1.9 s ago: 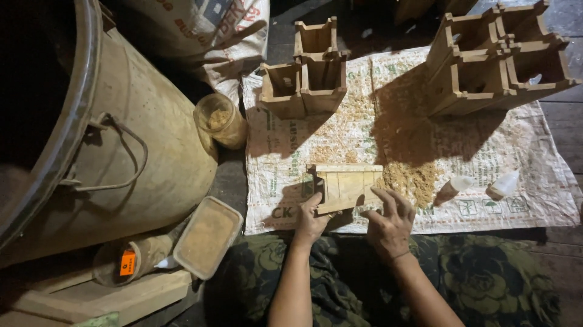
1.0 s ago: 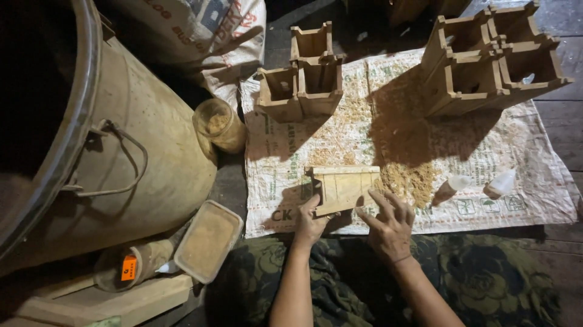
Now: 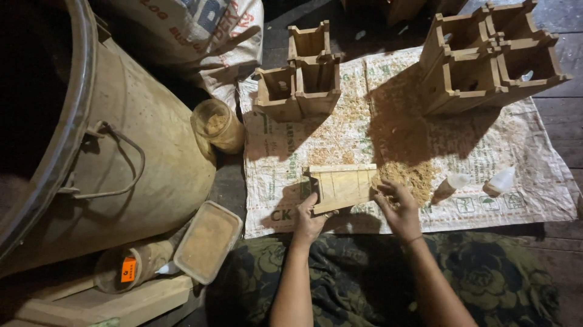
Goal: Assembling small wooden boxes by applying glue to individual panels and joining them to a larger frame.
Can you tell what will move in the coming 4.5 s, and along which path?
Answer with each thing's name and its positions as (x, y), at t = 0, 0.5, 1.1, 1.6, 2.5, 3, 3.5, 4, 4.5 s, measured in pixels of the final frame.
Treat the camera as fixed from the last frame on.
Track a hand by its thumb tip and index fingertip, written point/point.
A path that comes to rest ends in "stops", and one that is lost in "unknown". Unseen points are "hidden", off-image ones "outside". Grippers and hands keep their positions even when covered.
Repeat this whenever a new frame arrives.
small white glue bottle: (452, 184) (452, 184) (452, 184) (452, 184) (452, 184) (452, 184) (455, 187) (370, 219) (340, 229)
left hand: (329, 212)/(324, 198) (335, 210)/(330, 196) (329, 213)/(324, 200) (333, 211)/(328, 196) (338, 205)/(332, 197) (334, 211)/(330, 198) (343, 211)/(337, 199) (334, 218)/(320, 197) (337, 218)/(321, 196)
right hand: (373, 197)/(380, 179) (373, 196)/(377, 179) (371, 188)/(380, 179) (385, 196)/(389, 186) (371, 190)/(379, 184) (443, 182)/(450, 185) (449, 180)/(463, 181) (365, 227)/(373, 211) (344, 231)/(342, 220)

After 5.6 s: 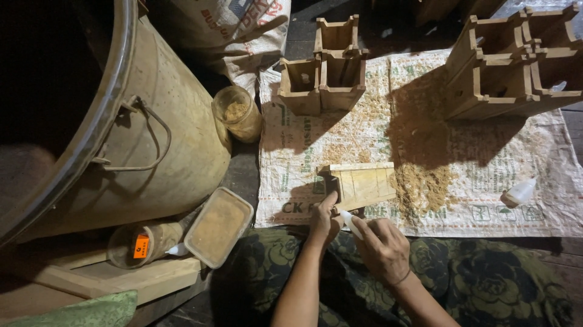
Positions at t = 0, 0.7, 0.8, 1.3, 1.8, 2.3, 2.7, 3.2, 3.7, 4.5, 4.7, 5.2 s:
small white glue bottle: (353, 223) (353, 225) (353, 224) (361, 224) (368, 222) (374, 220) (377, 218) (383, 217) (389, 215) (398, 212) (400, 211) (404, 210)
left hand: (340, 215)/(335, 191) (341, 215)/(336, 191) (342, 216)/(335, 192) (353, 210)/(344, 201) (351, 208)/(345, 209) (351, 209)/(346, 209) (350, 209)/(346, 210) (350, 210)/(349, 203) stops
right hand: (356, 230)/(356, 218) (359, 228)/(356, 219) (356, 229)/(356, 219) (363, 225)/(365, 219) (369, 223)/(367, 216) (373, 221)/(373, 216) (377, 219)/(379, 216) (382, 218)/(385, 214) (389, 215)/(391, 213) (398, 213)/(399, 209) (401, 212)/(401, 210) (403, 211)/(405, 208)

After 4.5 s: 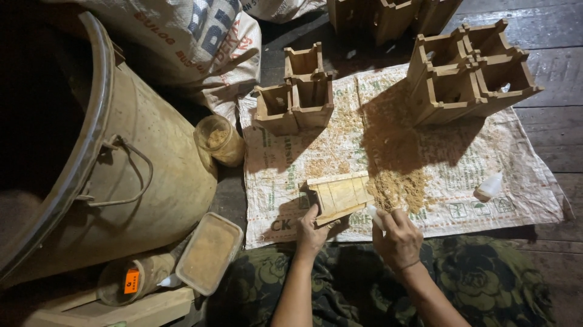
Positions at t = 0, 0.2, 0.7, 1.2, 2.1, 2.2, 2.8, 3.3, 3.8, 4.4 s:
small wooden box: (340, 196) (340, 196) (340, 196) (333, 192) (331, 205) (331, 205) (342, 215) (339, 210) (337, 211) (336, 215)
small white glue bottle: (375, 216) (377, 215) (381, 214) (450, 182) (457, 186) stops
left hand: (334, 217)/(332, 210) (335, 217)/(332, 213) (336, 218)/(332, 210) (327, 218)/(309, 201) (307, 202)/(303, 208) (305, 204)/(304, 209) (313, 218)/(303, 224) (319, 225)/(319, 218) (311, 211)/(304, 219) (314, 210)/(305, 225)
right hand: (377, 217)/(377, 214) (380, 216)/(379, 214) (381, 215)/(383, 211) (451, 186)/(457, 186) (358, 216)/(359, 194) (357, 216)/(360, 199) (370, 192)/(367, 206) (368, 192)/(361, 203) (361, 193)/(355, 207) (366, 195)/(365, 208)

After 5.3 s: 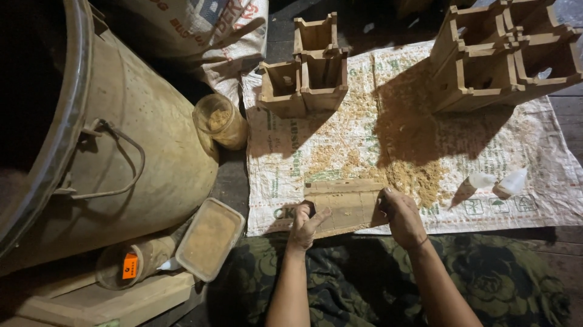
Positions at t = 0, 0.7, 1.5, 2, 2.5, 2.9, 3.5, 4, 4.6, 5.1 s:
small wooden box: (346, 206) (345, 200) (348, 201) (346, 205) (345, 209) (343, 206) (339, 195) (349, 198) (348, 194) (349, 193)
left hand: (324, 208)/(305, 224) (341, 217)/(334, 228) (341, 222)/(325, 216) (342, 218)/(317, 226) (335, 214)/(315, 225) (334, 211)/(322, 227) (326, 210)/(319, 225) (334, 213)/(321, 230) (335, 213)/(319, 228) (335, 215)/(336, 205)
right hand: (387, 191)/(382, 206) (351, 202)/(373, 180) (350, 209)/(376, 179) (345, 209)/(367, 182) (352, 202)/(367, 191) (379, 185)/(383, 177) (397, 203)/(397, 198) (397, 186)/(397, 188) (326, 209)/(327, 197) (318, 222)/(320, 204)

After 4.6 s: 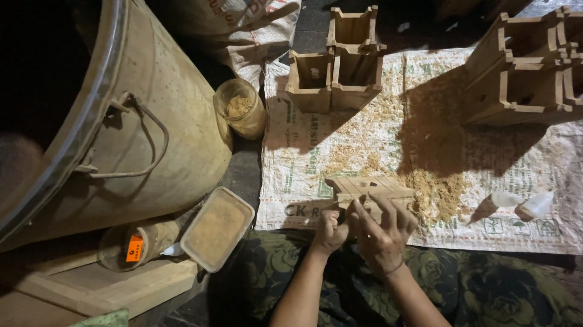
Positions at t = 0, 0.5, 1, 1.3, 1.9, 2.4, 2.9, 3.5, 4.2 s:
left hand: (354, 215)/(334, 229) (355, 217)/(355, 207) (356, 222)/(356, 213) (356, 211)/(344, 223) (352, 210)/(340, 226) (356, 206)/(350, 216) (353, 210)/(347, 219) (351, 201)/(342, 197) (351, 207)/(332, 224)
right hand: (351, 211)/(355, 199) (342, 224)/(346, 205) (350, 223)/(352, 206) (429, 202)/(426, 199) (430, 202)/(429, 206) (346, 201)/(347, 205) (354, 209)/(348, 201) (340, 221)/(338, 206) (413, 216)/(418, 213)

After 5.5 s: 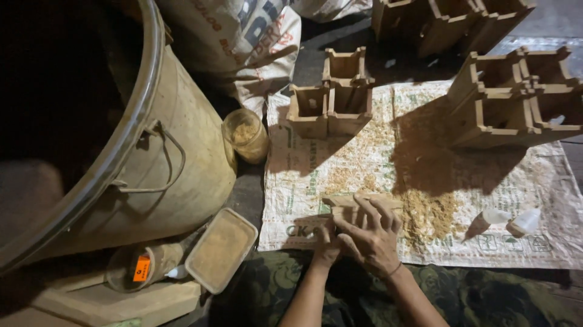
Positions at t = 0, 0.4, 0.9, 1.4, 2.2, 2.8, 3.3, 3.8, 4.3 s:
small white glue bottle: (492, 217) (492, 217) (494, 218) (414, 212) (342, 223) (340, 223) (340, 224) (345, 225) (346, 226)
left hand: (343, 228)/(343, 216) (341, 227)/(329, 223) (344, 225)/(325, 228) (353, 222)/(324, 230) (349, 227)/(341, 233) (347, 226)/(335, 235) (347, 228)/(335, 236) (350, 228)/(343, 225) (350, 226)/(343, 223)
right hand: (340, 236)/(337, 218) (401, 226)/(400, 217) (484, 215)/(520, 217) (407, 217)/(418, 205) (348, 230)/(350, 217) (346, 230)/(347, 217) (348, 228)/(344, 218) (349, 231)/(349, 223) (349, 233)/(352, 221)

